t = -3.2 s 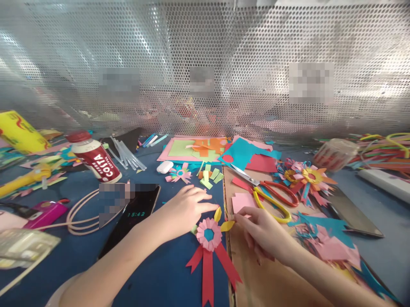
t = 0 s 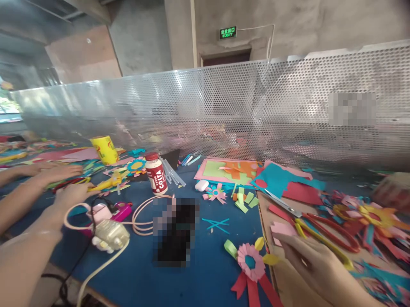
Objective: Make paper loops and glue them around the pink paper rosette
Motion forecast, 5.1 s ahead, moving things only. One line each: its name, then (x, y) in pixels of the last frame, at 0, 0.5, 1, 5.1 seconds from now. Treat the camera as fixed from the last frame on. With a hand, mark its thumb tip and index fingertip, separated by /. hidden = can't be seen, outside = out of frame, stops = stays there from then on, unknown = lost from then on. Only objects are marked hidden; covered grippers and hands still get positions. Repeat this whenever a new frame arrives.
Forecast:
yellow hot glue gun: hidden hidden (277, 165) (195, 177)
yellow paper leaf: (259, 244) (259, 244) hidden outside
right hand: (287, 251)/(271, 239) (302, 237)/(283, 227) (315, 199)/(261, 188) (192, 190)/(192, 199)

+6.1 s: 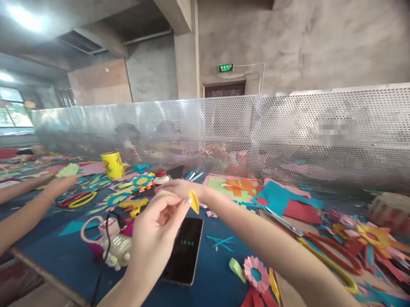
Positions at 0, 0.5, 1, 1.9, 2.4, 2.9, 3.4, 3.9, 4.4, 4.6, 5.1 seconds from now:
pink paper rosette with blue center: (256, 275) (256, 275) (265, 272) (285, 256) (292, 258) (288, 259) (290, 261) (291, 263) stops
yellow paper leaf: (194, 201) (259, 213) (290, 246) (304, 238) (303, 242) (297, 241) (298, 243) stops
left hand: (189, 202)/(187, 208) (255, 213)/(254, 219) (261, 269)/(252, 259) (276, 249)/(276, 246) (285, 251)/(279, 249) (285, 251)/(278, 246) (287, 252)/(279, 250) stops
right hand: (165, 179)/(167, 180) (267, 213)/(263, 214) (297, 243)/(304, 256) (312, 238)/(326, 254) (313, 245)/(329, 264) (305, 240)/(318, 258) (303, 241)/(317, 258) (302, 241)/(316, 259) (303, 240)/(318, 258) stops

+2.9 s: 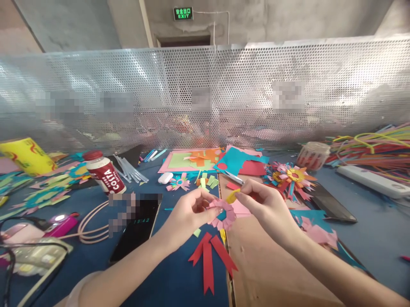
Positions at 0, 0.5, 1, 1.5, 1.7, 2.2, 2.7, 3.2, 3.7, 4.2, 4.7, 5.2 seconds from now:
pink paper rosette with blue center: (222, 214) (222, 215) (223, 217) (223, 218) (224, 219) (223, 217) (223, 216) (222, 217) (223, 217) (223, 220) (228, 239) (227, 239)
yellow paper leaf: (232, 197) (233, 198) (232, 199) (233, 199) (233, 200) (233, 199) (233, 198) (233, 197) (232, 198) (243, 219) (257, 271) (255, 268)
left hand: (221, 208)/(217, 205) (223, 209)/(218, 208) (223, 210)/(218, 209) (224, 210)/(217, 210) (224, 211)/(218, 210) (223, 210)/(215, 210) (224, 209)/(216, 209) (222, 208)/(213, 210) (222, 209)/(214, 211) (213, 219)/(215, 224) (207, 241)/(223, 255) (208, 243)/(223, 256)
right hand: (238, 194)/(246, 206) (237, 195)/(246, 206) (236, 196)/(245, 207) (237, 194)/(246, 206) (236, 195)/(246, 206) (238, 194)/(245, 206) (239, 194)/(244, 205) (239, 193)/(243, 205) (237, 194)/(240, 204) (241, 245)/(236, 201) (262, 254)/(239, 250) (254, 245)/(237, 243)

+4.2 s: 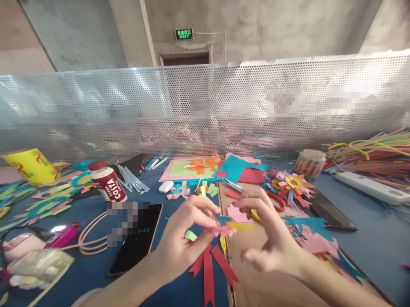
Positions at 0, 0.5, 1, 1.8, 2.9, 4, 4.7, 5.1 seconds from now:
pink paper rosette with blue center: (222, 227) (226, 246) (226, 246) (226, 246) (226, 252) (214, 208) (216, 214) (217, 213)
yellow paper leaf: (241, 226) (254, 275) (252, 273) (249, 261) (250, 261) (223, 197) (226, 203) (226, 200)
left hand: (213, 227)/(214, 231) (207, 247)/(222, 261) (208, 250)/(222, 262) (210, 243)/(222, 254) (213, 242)/(224, 253) (215, 205)/(213, 202) (219, 209)/(216, 208) (217, 209)/(216, 208)
right hand: (239, 252)/(234, 208) (259, 259)/(237, 256) (251, 251)/(236, 250) (240, 260)/(239, 251) (239, 255)/(234, 252) (219, 206)/(221, 207) (221, 207)/(227, 217) (220, 207)/(224, 214)

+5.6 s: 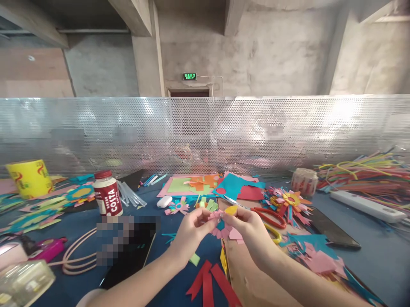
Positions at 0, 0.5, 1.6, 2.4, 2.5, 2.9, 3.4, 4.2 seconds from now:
pink paper rosette with blue center: (220, 223) (216, 240) (209, 212) (216, 221) (218, 225) (221, 227) (219, 220) (215, 223)
yellow paper leaf: (231, 211) (232, 216) (216, 198) (212, 201) (214, 204) (216, 205) (213, 201) (210, 205)
yellow paper leaf: (224, 260) hidden (225, 261) (233, 219) (233, 222) hidden hidden (228, 210)
left hand: (219, 218)/(217, 221) (206, 229)/(203, 250) (206, 211)/(205, 214) (216, 223)/(225, 227) (219, 226)/(229, 229) (220, 229)/(222, 233) (219, 224)/(222, 223) (219, 225)/(217, 224)
right hand: (223, 212)/(227, 223) (234, 247)/(227, 231) (226, 262)/(224, 257) (235, 219)/(235, 220) (234, 224)/(231, 223) (228, 233)/(224, 232) (232, 213)/(232, 229) (232, 203)/(231, 210)

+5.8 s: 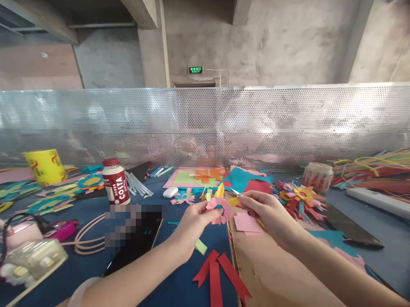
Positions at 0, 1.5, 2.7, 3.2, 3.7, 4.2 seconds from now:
pink paper rosette with blue center: (219, 210) (212, 216) (215, 212) stops
yellow paper leaf: (220, 191) (220, 202) (219, 195) stops
yellow paper leaf: (233, 202) (227, 214) (228, 207) stops
left hand: (224, 210)/(227, 210) (213, 218)/(214, 221) (217, 213)/(215, 216) stops
right hand: (241, 195)/(240, 206) (233, 209)/(233, 218) (234, 208)/(230, 215) (233, 210)/(236, 221) stops

